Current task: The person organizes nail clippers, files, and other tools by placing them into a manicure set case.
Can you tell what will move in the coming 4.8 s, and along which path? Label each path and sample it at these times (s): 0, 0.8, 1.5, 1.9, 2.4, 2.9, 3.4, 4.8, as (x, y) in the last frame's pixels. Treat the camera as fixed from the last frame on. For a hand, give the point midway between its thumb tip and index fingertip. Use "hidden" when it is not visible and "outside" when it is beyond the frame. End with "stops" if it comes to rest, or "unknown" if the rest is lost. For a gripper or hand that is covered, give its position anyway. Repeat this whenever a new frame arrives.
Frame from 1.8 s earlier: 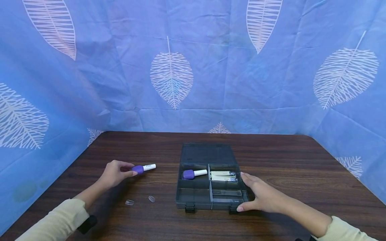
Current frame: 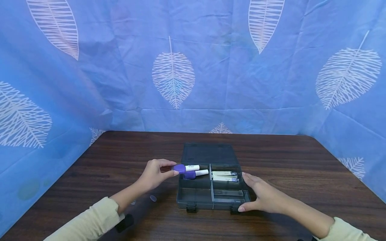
purple nail polish bottle with white cap: (186, 169) (196, 174) (196, 176) (197, 176) (197, 178) stops
left hand: (182, 169) (194, 172) (195, 174) (195, 176) (194, 176) (195, 171) (184, 173) (158, 199)

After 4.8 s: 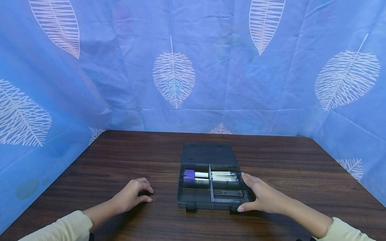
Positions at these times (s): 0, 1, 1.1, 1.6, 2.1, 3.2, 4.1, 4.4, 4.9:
clear artificial nail tip: (153, 198) (153, 199) (153, 198) (159, 188) (171, 185) (203, 194) stops
left hand: (158, 199) (156, 201) (156, 200) (161, 190) (174, 187) (206, 196) (206, 190) (198, 182) (164, 182)

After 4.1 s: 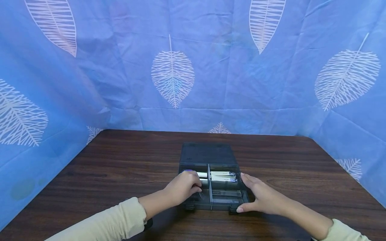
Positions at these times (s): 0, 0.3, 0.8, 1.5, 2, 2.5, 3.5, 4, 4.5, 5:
clear artificial nail tip: (130, 202) (130, 202) (130, 202) (130, 202) (130, 202) (129, 202) (148, 193) (163, 190) (176, 188) (190, 190)
left hand: (205, 190) (197, 182) (163, 183) (138, 199) (134, 205) (132, 206) (151, 195) (166, 192) (179, 190) (193, 191)

